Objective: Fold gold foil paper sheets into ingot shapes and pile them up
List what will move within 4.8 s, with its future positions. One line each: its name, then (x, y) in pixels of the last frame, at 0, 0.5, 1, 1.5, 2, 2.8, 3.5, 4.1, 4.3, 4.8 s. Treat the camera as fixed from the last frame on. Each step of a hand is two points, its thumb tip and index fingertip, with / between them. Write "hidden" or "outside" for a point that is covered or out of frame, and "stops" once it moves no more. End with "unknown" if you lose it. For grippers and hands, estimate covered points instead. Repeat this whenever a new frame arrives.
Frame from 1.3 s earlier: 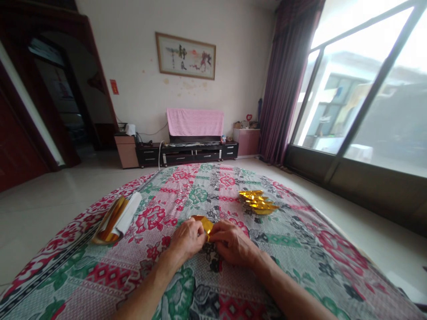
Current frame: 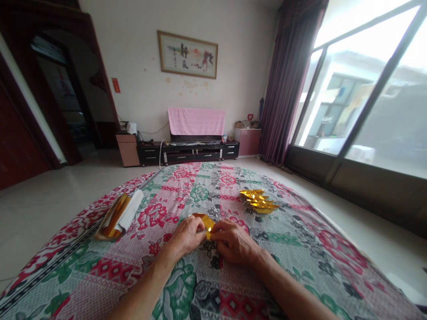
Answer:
gold foil paper sheet: (208, 225) (207, 225) (206, 226) (201, 229) (203, 228) (203, 227) (201, 221) (201, 221) stops
left hand: (203, 234)/(203, 232) (198, 234)/(203, 231) (198, 233)/(203, 231) (183, 223)/(191, 221) (190, 223)/(194, 213) (190, 224)/(197, 217) (190, 216)/(192, 215) (185, 219)/(191, 215) (183, 220)/(191, 214) (182, 219)/(191, 203)
right hand: (221, 243)/(210, 245) (221, 244)/(208, 242) (222, 244)/(208, 243) (222, 241)/(215, 241) (220, 236)/(215, 237) (217, 229)/(214, 228) (217, 227)/(214, 228) (220, 224)/(214, 226) stops

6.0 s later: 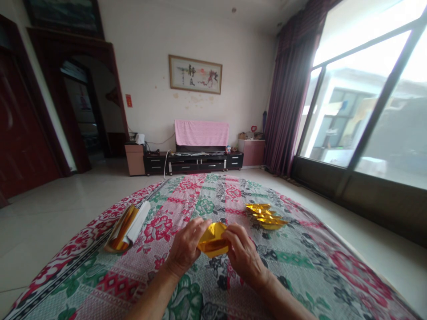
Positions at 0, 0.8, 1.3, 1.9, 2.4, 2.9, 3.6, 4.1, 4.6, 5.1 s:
gold foil paper sheet: (213, 240) (216, 238) (216, 240) (212, 237) (213, 234) (215, 230) (216, 235) (213, 239) (214, 242) (216, 243)
left hand: (201, 236)/(210, 220) (203, 236)/(211, 224) (198, 241)/(215, 227) (201, 237)/(212, 228) (198, 236)/(212, 226) (201, 237)/(206, 218) (202, 231)/(205, 226) (199, 237)/(204, 237) (201, 240)/(205, 242) (203, 240)/(208, 245)
right hand: (229, 241)/(221, 237) (232, 238)/(226, 233) (231, 240)/(224, 234) (231, 238)/(224, 238) (231, 236)/(225, 229) (228, 236)/(224, 228) (229, 235)/(226, 229) (227, 243)/(222, 242) (227, 242)/(221, 242) (237, 252)/(221, 242)

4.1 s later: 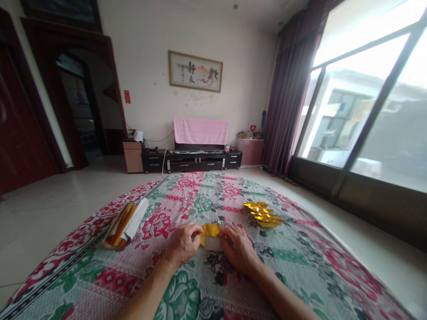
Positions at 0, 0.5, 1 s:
left hand: (197, 235)/(202, 235) (199, 237)/(203, 239) (201, 238)/(206, 243)
right hand: (225, 241)/(220, 239) (225, 239)/(219, 239) (234, 249)/(219, 240)

